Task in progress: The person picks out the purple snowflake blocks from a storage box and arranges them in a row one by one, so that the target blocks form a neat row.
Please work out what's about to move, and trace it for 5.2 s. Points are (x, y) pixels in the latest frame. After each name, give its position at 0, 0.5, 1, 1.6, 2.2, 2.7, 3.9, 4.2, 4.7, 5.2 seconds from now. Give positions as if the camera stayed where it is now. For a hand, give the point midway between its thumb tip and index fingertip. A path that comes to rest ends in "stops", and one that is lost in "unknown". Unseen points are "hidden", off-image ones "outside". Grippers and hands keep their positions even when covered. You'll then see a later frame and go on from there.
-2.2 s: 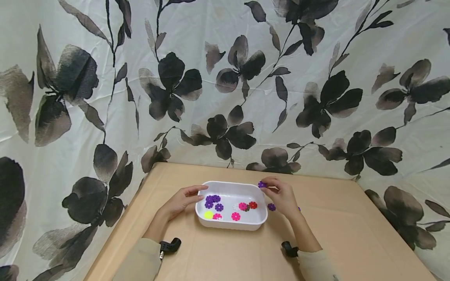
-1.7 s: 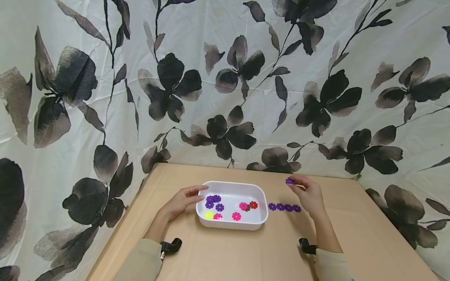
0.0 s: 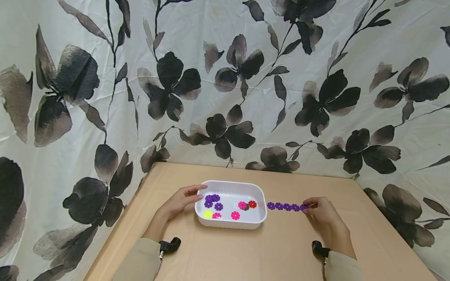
right hand: (304, 210) (304, 207) (287, 188) (255, 186) (238, 188) (223, 191) (215, 206) stops

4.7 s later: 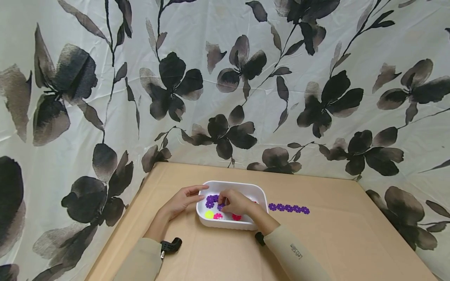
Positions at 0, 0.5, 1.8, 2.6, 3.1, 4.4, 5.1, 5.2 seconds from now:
purple snowflake block: (221, 207) (221, 207) (255, 186) (289, 185) (303, 187) (314, 207) stops
right hand: (218, 209) (219, 209) (255, 187) (290, 184) (303, 187) (315, 210) stops

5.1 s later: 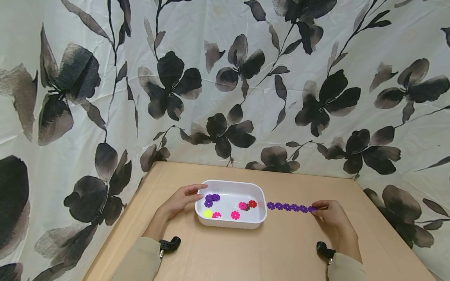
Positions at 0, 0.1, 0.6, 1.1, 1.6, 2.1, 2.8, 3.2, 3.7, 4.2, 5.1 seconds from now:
right hand: (313, 211) (313, 211) (313, 211) (306, 196) (280, 187) (260, 188) (236, 192) (226, 193) (218, 194) (216, 197) (215, 202)

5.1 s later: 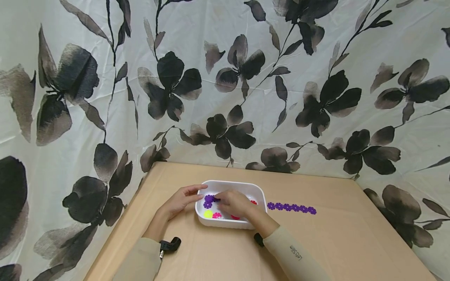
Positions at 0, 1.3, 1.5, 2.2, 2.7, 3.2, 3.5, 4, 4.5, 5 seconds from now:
purple snowflake block: (216, 199) (223, 202) (223, 202) (224, 199) (242, 189) (269, 181) (281, 179) (302, 180) (312, 186) (319, 197)
right hand: (214, 203) (220, 205) (219, 205) (220, 201) (240, 191) (267, 181) (280, 178) (302, 179) (312, 186) (318, 198)

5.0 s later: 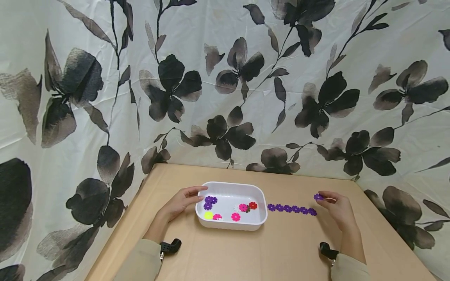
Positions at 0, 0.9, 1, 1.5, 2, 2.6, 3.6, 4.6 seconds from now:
purple snowflake block: (319, 197) (321, 209) stops
right hand: (318, 197) (322, 210) (322, 211) (322, 212) (322, 200) (283, 182) (223, 197) (212, 197)

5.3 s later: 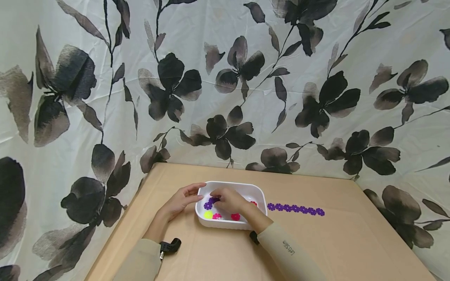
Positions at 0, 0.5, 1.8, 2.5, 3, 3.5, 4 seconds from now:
purple snowflake block: (212, 201) (214, 201) (215, 198) (238, 185) (261, 181) (285, 179) (309, 183)
right hand: (210, 202) (209, 204) (211, 198) (237, 186) (261, 182) (286, 179) (310, 183)

